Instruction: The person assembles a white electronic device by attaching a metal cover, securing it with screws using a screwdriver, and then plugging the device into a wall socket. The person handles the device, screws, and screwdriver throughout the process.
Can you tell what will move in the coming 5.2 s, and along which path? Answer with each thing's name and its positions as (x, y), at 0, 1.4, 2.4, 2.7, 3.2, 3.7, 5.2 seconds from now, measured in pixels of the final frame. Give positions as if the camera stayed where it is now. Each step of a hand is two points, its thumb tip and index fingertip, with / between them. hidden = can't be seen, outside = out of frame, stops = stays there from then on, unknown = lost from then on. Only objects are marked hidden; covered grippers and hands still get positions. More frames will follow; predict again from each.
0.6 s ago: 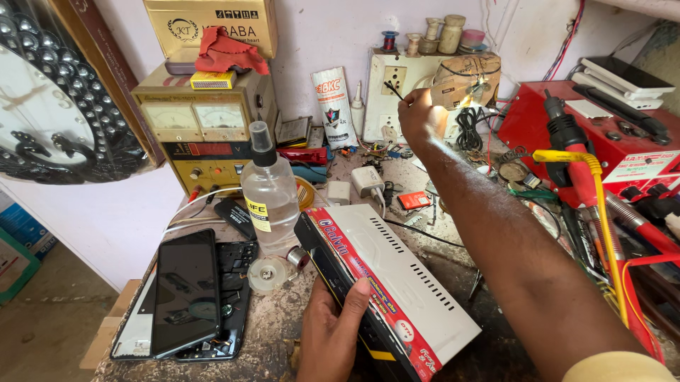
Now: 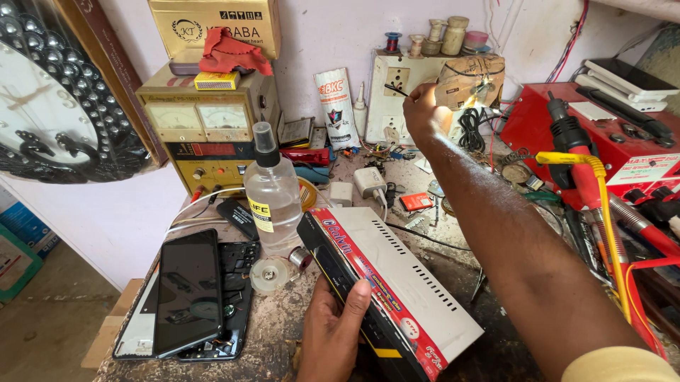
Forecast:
left hand: (362, 284)/(358, 263) (309, 288)/(354, 266) stops

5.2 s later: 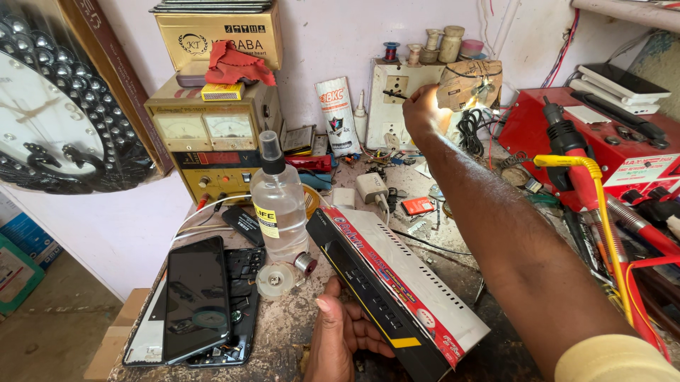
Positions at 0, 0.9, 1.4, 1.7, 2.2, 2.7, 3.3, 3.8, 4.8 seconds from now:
white set-top box with red label: (395, 290) (397, 289) (395, 288) (391, 285) (384, 240) (263, 47) (436, 112) (363, 86) (385, 232)
black power cord: (416, 240) (418, 240) (420, 180) (410, 186) (432, 175) (407, 171) (492, 154) (411, 108) (407, 238)
left hand: (317, 295)/(358, 269) (317, 298)/(353, 263) (339, 290)/(356, 268) (386, 294)/(360, 273) (379, 282)/(357, 239) (387, 131)/(336, 113) (397, 197)/(378, 134) (394, 156)/(358, 131) (383, 263)/(365, 231)
right hand: (406, 100)/(416, 96) (388, 92)/(401, 97) (387, 93)/(403, 92) (381, 137)/(393, 128) (473, 199)/(453, 182) (416, 215)/(415, 206) (601, 74)/(606, 68) (388, 232)/(379, 211) (432, 214)/(436, 193)

